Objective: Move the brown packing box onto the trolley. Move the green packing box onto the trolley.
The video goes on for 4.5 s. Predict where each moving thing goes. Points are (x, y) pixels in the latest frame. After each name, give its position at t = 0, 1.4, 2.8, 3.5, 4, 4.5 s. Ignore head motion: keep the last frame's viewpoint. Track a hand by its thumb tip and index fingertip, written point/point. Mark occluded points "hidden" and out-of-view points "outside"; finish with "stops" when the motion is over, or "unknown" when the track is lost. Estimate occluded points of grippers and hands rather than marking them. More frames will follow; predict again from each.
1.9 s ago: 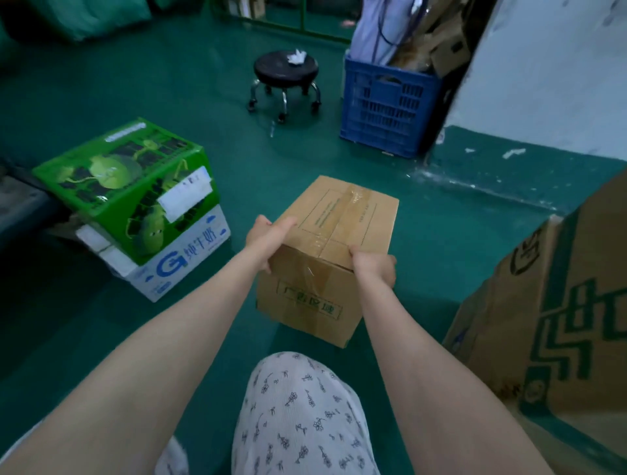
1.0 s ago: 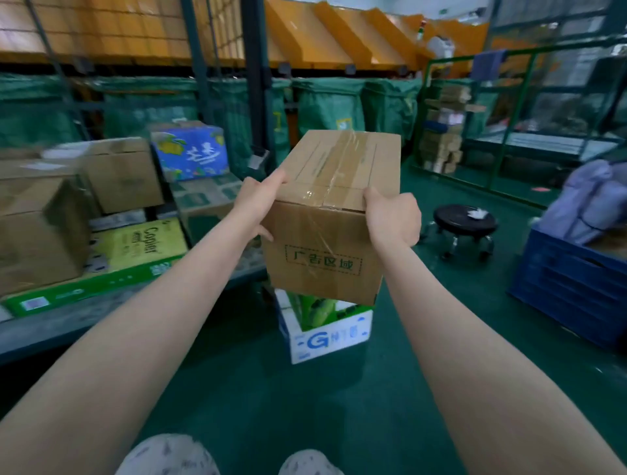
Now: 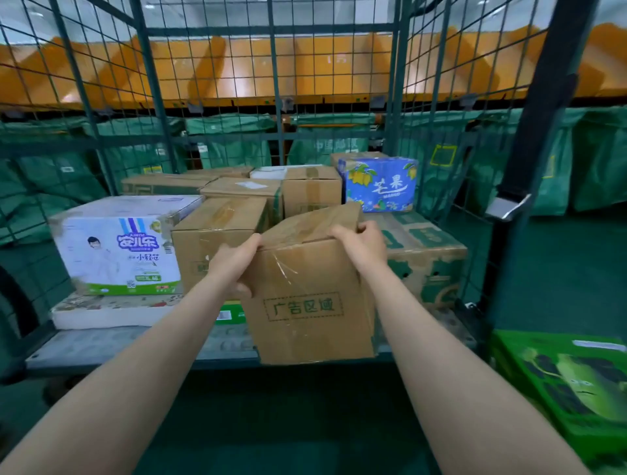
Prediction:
brown cardboard box with clear tape: (309, 289) (290, 251) (295, 259) stops
left hand: (265, 241)/(241, 252) (274, 237)/(273, 224) (586, 310)/(602, 308) unknown
right hand: (326, 226)/(348, 229) (324, 227)/(328, 228) outside unknown

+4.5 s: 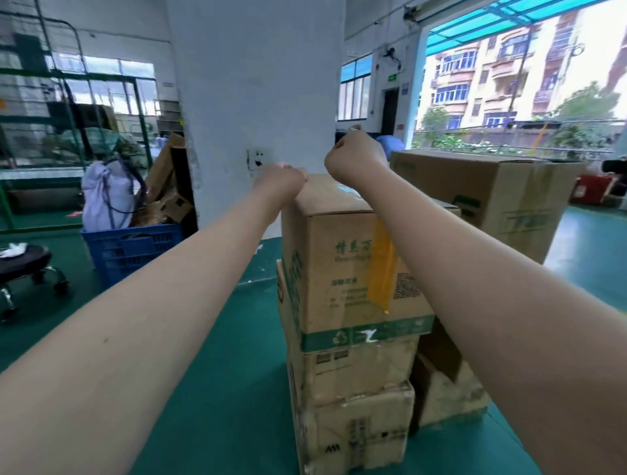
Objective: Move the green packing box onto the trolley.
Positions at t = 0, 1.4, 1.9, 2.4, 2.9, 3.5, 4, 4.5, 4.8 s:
brown cardboard box with orange tape: (358, 262) (30, 337) outside hidden hidden hidden hidden hidden hidden
left hand: (299, 171)/(292, 167) outside unknown
right hand: (339, 156)/(335, 169) (75, 209)/(109, 214) outside unknown

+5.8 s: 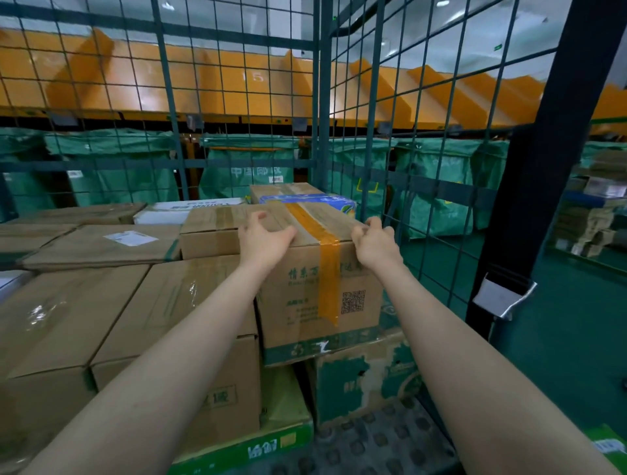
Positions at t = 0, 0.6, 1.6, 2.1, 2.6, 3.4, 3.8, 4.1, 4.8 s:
brown cardboard box with orange tape: (315, 282) (368, 271) (370, 266) (371, 264) (372, 274) stops
green box with cartoon banana print: (607, 446) (607, 446) (607, 446) (607, 446) (607, 446) outside outside outside outside
left hand: (294, 228)/(266, 213) (364, 227)/(336, 224) (349, 222)/(322, 214) (384, 316)/(366, 324) (503, 428)/(486, 427) outside/(466, 441) outside/(450, 468) outside outside
right hand: (361, 226)/(369, 220) (421, 224)/(431, 220) (409, 225)/(409, 218) (414, 303)/(416, 286) (540, 432)/(514, 421) outside outside outside outside

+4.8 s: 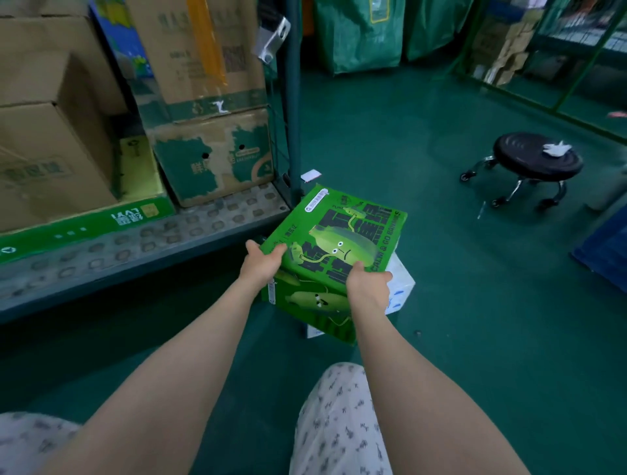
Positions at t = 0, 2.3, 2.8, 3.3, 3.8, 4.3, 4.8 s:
green box with cartoon banana print: (331, 260) outside outside outside outside outside outside
right hand: (365, 266)/(382, 279) outside outside outside outside outside (20, 82)/(17, 59)

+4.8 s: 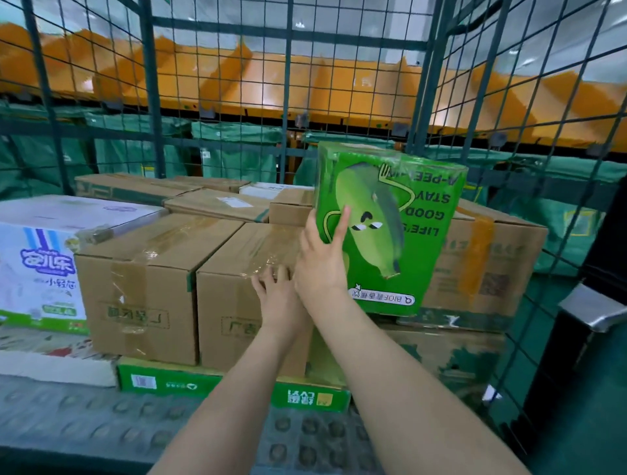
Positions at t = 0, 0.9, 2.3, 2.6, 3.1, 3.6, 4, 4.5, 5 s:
green box with cartoon banana print: (384, 230) (362, 222) (360, 211) (358, 219) (361, 205) (363, 215) (363, 213) (347, 200) (278, 168)
left hand: (302, 288)/(296, 259) (328, 252)/(316, 253) (319, 239)/(309, 243) (321, 250)/(307, 242) (323, 113)/(305, 144) (354, 145)/(331, 165) (353, 149)/(329, 172) (325, 141)/(308, 154) (292, 87)/(272, 95)
right hand: (304, 268)/(309, 248) (359, 265)/(404, 264) (378, 255)/(406, 269) (398, 251)/(412, 267) (424, 151)/(434, 170) (396, 175)/(417, 173) (401, 168)/(427, 165) (381, 150)/(411, 156) (324, 138)/(345, 159)

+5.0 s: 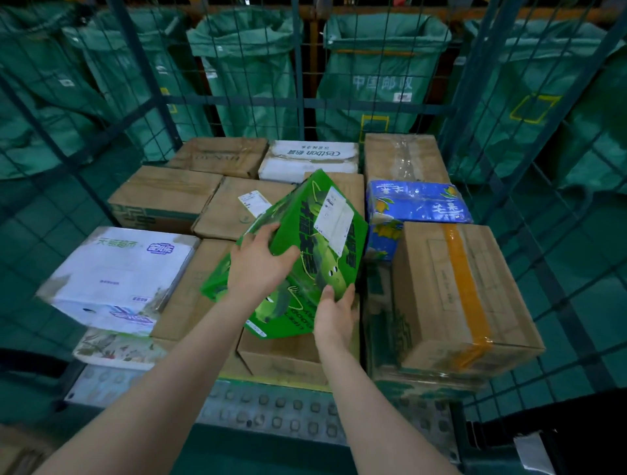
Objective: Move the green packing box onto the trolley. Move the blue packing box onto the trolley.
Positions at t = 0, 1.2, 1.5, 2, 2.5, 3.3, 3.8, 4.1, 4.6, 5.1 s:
green box with cartoon banana print: (294, 257) (356, 411) outside outside outside outside stops
left hand: (297, 246)/(278, 224) outside/(364, 438) outside outside outside outside outside outside outside outside
right hand: (333, 285)/(357, 281) outside outside outside outside outside outside outside outside outside

